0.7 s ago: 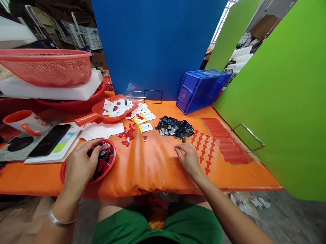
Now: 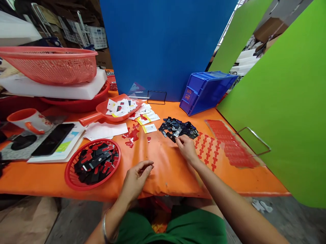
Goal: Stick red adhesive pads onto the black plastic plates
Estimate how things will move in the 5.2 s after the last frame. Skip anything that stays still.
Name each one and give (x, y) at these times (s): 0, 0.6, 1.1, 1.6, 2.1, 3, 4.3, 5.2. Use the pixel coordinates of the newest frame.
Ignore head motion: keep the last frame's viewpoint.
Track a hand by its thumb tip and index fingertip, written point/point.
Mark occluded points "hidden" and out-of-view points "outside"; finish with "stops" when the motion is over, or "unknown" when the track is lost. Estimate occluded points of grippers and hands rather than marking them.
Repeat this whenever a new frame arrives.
black plastic plate: (176, 138) (182, 182) (197, 174) (208, 165) (204, 164) (195, 173) stops
red adhesive pad: (214, 165) (214, 165) (215, 172) (216, 173) (221, 174) (200, 176) (198, 172) (197, 172)
left hand: (153, 166)/(154, 163) (186, 185)/(183, 182) (202, 178)/(196, 174) (211, 168)/(208, 166) (207, 166)/(206, 165) (196, 180)/(199, 174) (198, 176)/(199, 174) (199, 176)/(200, 175)
right hand: (177, 138)/(176, 144) (197, 179)/(193, 173) (216, 174)/(214, 174) (216, 174)/(213, 175) (223, 174)/(222, 175) (199, 175)/(202, 175) (202, 172)/(201, 173) (199, 170)/(203, 169)

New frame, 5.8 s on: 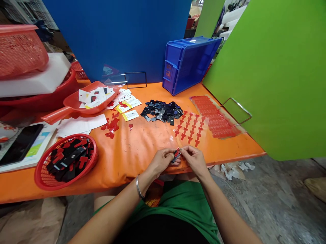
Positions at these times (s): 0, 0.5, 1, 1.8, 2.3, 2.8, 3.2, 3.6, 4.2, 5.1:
black plastic plate: (176, 154) (163, 146) (69, 158) hidden hidden hidden hidden hidden hidden hidden
black plastic plate: hidden hidden hidden (140, 149) (165, 141) (176, 129) (175, 128) (175, 134) (170, 146) (170, 147)
red adhesive pad: (177, 152) (165, 144) hidden hidden hidden hidden hidden hidden hidden hidden
red adhesive pad: hidden hidden hidden hidden (183, 135) (184, 135) (185, 135) (188, 136) (174, 147) (172, 147)
left hand: (181, 153)/(180, 153) (164, 146)/(164, 147) (85, 148)/(86, 141) (138, 151)/(141, 146) (166, 142)/(165, 144) (176, 130)/(176, 130) (177, 130)/(176, 129) (177, 137)/(176, 136) (172, 152)/(174, 147) (172, 153)/(173, 148)
right hand: (181, 148)/(181, 154) (180, 147)/(180, 153) (157, 131)/(157, 132) (146, 146)/(144, 147) (186, 135)/(185, 135) (186, 135)/(184, 135) (189, 135)/(186, 135) (188, 135)/(191, 135) (174, 148)/(176, 147) (172, 148)/(175, 148)

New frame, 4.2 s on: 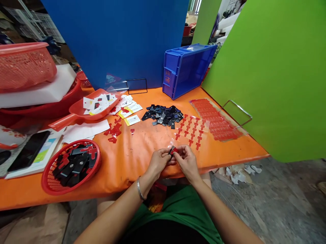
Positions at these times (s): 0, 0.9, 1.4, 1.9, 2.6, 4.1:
left hand: (173, 156)/(175, 151) (174, 156)/(175, 151) (174, 154)/(175, 151) (175, 154)/(175, 152) (175, 154)/(175, 152) (105, 159)/(108, 151)
right hand: (175, 151)/(178, 151) (174, 152)/(177, 151) (176, 152)/(176, 151) (177, 148)/(177, 150) (175, 148)/(177, 147) (162, 122)/(165, 119)

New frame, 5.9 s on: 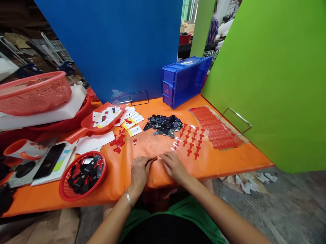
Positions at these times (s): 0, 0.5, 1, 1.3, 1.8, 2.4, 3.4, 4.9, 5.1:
black plastic plate: (153, 160) (154, 161) (164, 154) (165, 148) (171, 133) (168, 145) (167, 158) stops
red adhesive pad: hidden hidden (179, 142) (178, 143) (177, 145) (179, 152) (170, 160) stops
left hand: (152, 161)/(154, 159) (151, 162)/(154, 162) (166, 154)/(162, 156) (168, 147)/(164, 149) (176, 136)/(174, 134) (171, 148)/(170, 146) (170, 163)/(171, 159) (170, 160)/(171, 159) (171, 160)/(171, 160)
right hand: (164, 161)/(159, 156) (161, 165)/(155, 158) (178, 144)/(178, 145) (178, 144)/(177, 144) (178, 146)/(177, 147) (177, 152)/(180, 152) (169, 159)/(171, 158) stops

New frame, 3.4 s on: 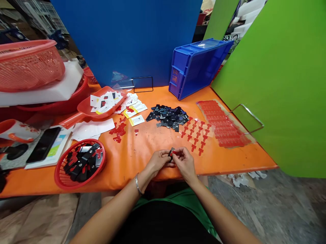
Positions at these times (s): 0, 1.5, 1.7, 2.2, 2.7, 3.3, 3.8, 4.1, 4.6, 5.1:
black plastic plate: (171, 152) (171, 153) (171, 153) (171, 153) (171, 153) (172, 153) (89, 142) hidden hidden hidden
red adhesive pad: (174, 155) (172, 153) (173, 153) (172, 151) (173, 151) (173, 151) (90, 140) hidden hidden hidden
left hand: (173, 158)/(175, 154) (175, 155)/(175, 154) (175, 155)/(175, 154) (176, 154)/(175, 154) (175, 155)/(175, 155) (175, 154)/(175, 154) (91, 144)/(91, 143) (90, 149)/(91, 143) (131, 154)/(135, 152) (137, 159)/(141, 158)
right hand: (173, 153)/(175, 153) (175, 154)/(174, 152) (176, 152)/(175, 151) (175, 150)/(175, 151) (175, 150)/(178, 145) (178, 147)/(177, 154) (173, 141)/(171, 144) (170, 124)/(171, 125) (169, 124)/(170, 127) (166, 123)/(167, 124)

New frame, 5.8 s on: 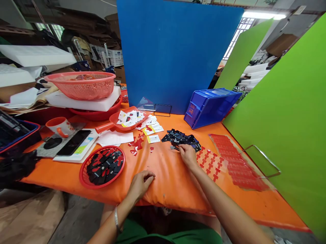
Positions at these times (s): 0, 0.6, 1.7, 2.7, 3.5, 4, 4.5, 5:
black plastic plate: (177, 148) (169, 174) (191, 155) (192, 156) (185, 179) stops
red adhesive pad: hidden hidden (198, 160) (200, 168) (188, 182) stops
left hand: (154, 176)/(156, 177) (175, 176)/(173, 177) (192, 154)/(191, 153) (193, 156)/(193, 156) (186, 184)/(186, 180) stops
right hand: (180, 147)/(176, 148) (193, 165)/(191, 165) (199, 162)/(197, 161) (201, 167)/(205, 169) (188, 179)/(192, 181) stops

